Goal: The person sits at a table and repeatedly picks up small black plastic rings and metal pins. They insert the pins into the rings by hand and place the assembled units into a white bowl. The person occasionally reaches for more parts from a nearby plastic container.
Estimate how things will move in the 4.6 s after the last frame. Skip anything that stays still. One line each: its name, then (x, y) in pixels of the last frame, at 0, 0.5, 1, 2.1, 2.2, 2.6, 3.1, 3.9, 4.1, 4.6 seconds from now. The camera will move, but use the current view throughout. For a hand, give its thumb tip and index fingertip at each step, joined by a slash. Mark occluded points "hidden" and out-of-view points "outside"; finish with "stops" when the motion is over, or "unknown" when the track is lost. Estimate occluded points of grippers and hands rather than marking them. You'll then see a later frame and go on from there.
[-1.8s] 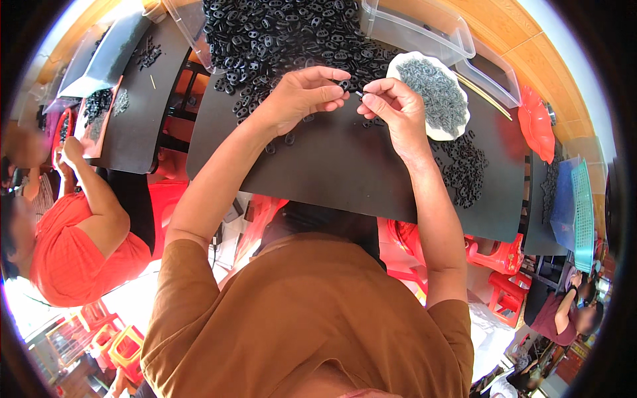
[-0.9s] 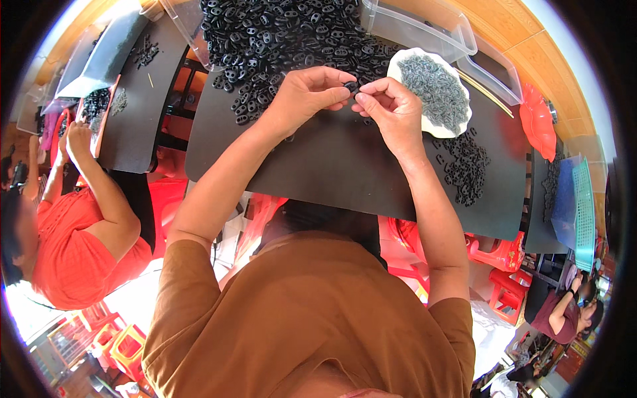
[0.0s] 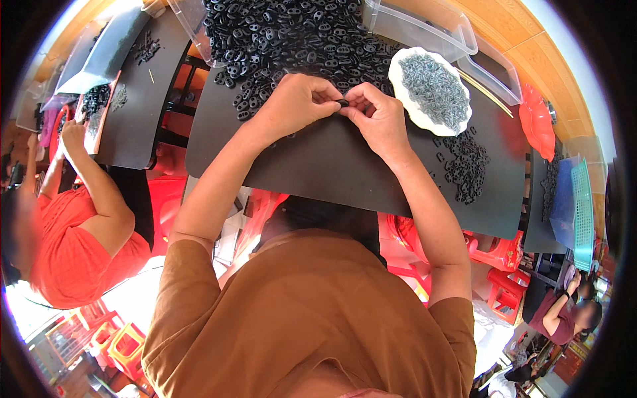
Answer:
black plastic cord lock: (342, 102) (339, 107) (337, 108) (338, 106) (337, 105) (339, 98) (340, 97) (381, 78) outside (421, 19)
left hand: (334, 104)/(336, 99) (329, 108)/(331, 100) (328, 109)/(330, 102) (331, 111)/(331, 104) (331, 109)/(332, 102) (332, 99)/(336, 92) (332, 100)/(335, 93) (327, 96)/(329, 88) (321, 105)/(324, 97) (286, 138)/(292, 112)
right hand: (344, 111)/(348, 99) (342, 114)/(342, 102) (342, 114)/(343, 107) (341, 112)/(348, 111) (341, 110)/(347, 108) (343, 101)/(346, 99) (342, 103)/(345, 98) (382, 70)/(385, 72) (448, 3)/outside (430, 100)/(429, 93)

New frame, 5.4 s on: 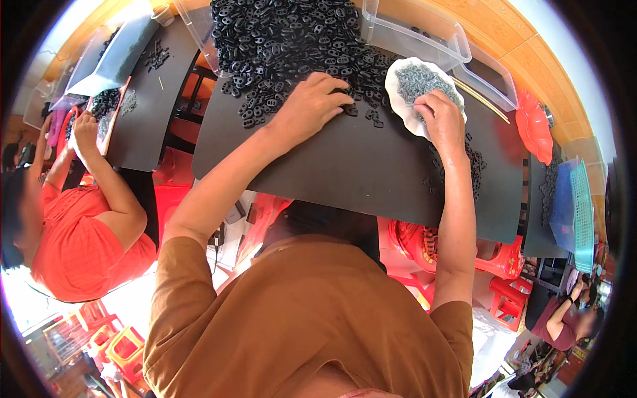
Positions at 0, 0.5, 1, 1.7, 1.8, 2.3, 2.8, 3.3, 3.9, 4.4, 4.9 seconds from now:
small heap of black plastic rings: (471, 167) (471, 167) (471, 167) (467, 182) (464, 185) (439, 171) (409, 170) (377, 155) (385, 160) (348, 125) (362, 136)
left hand: (340, 112)/(351, 101) (382, 133)/(387, 125) (390, 152)/(403, 144) (440, 190)/(459, 167) (442, 193)/(461, 170) (409, 175)/(425, 156) (388, 133)/(396, 116) (374, 113)/(376, 91) (379, 83)/(375, 65) (382, 84)/(382, 73) (385, 78)/(382, 62)
right hand: (420, 106)/(421, 105) (432, 101)/(435, 100) (483, 140)/(478, 129) (472, 162)/(473, 145) (465, 161)/(467, 144) (437, 157)/(453, 140) (401, 154)/(428, 138) (372, 145)/(402, 129) (361, 193)/(398, 157) (338, 146)/(358, 115) (449, 138)/(466, 128)

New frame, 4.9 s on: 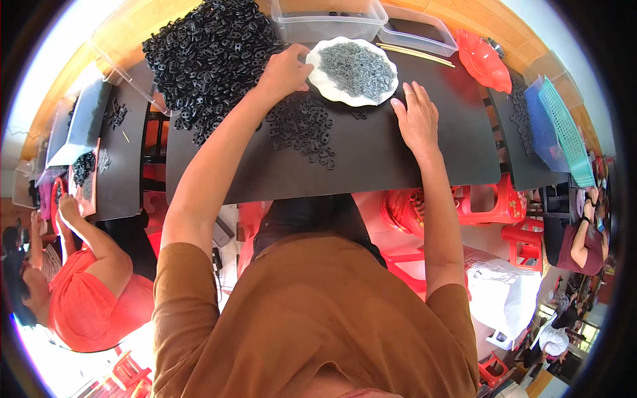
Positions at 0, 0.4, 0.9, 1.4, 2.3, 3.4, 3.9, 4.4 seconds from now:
small heap of black plastic rings: (301, 126) (301, 126) (301, 126) (303, 128) (278, 95) (297, 98) stops
left hand: (311, 69)/(306, 55) (311, 69)/(309, 59) (318, 74)/(316, 66) (310, 75)/(308, 64) (268, 157)/(269, 145) (295, 119)/(293, 113) (305, 117)/(304, 110) (297, 112)/(299, 105)
right hand: (393, 100)/(408, 85) (365, 123)/(380, 97) (340, 139)/(356, 108) (312, 164)/(322, 115) (283, 118)/(270, 88) (347, 80)/(348, 76) stops

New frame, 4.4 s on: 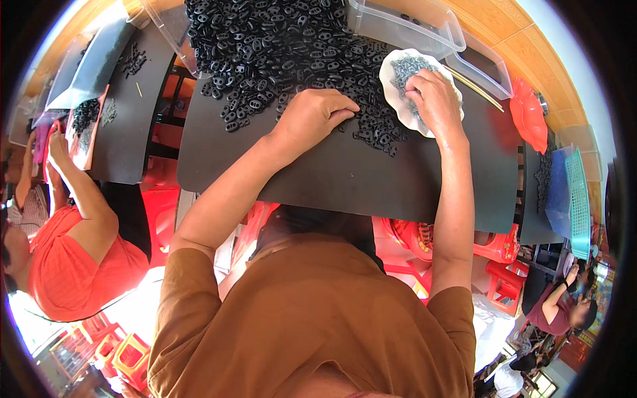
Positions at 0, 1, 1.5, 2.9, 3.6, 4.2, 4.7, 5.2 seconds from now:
small metal pin: hidden hidden hidden hidden hidden (424, 62) (364, 90) (369, 89)
left hand: (350, 113)/(355, 107) (387, 135)/(386, 134) (388, 136)/(390, 134) (370, 134)/(378, 132) (244, 132)/(248, 126) (273, 127)/(272, 116) (318, 118)/(318, 107) (329, 119)/(330, 105)
right hand: (410, 93)/(413, 91) (421, 84)/(426, 84) (421, 80)/(421, 76) (454, 73)/(450, 70) (445, 77)/(444, 75) (426, 65)/(428, 61) (367, 93)/(369, 88) (372, 90)/(373, 88)

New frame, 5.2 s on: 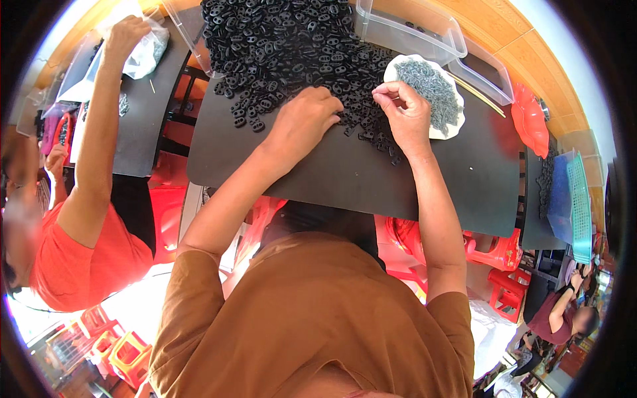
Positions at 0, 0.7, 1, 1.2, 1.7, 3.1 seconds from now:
small black plastic ring: hidden (328, 116) (329, 115) (338, 111) (361, 99) (361, 100)
left hand: (336, 120)/(337, 107) (314, 113)/(316, 103) (328, 118)/(326, 111) (331, 119)/(333, 111) (357, 104)/(356, 97) (356, 105)/(356, 98)
right hand: (377, 94)/(378, 92) (375, 95)/(378, 92) (375, 94)/(379, 93) (375, 93)/(379, 90) (365, 100)/(368, 96) (367, 103)/(369, 100)

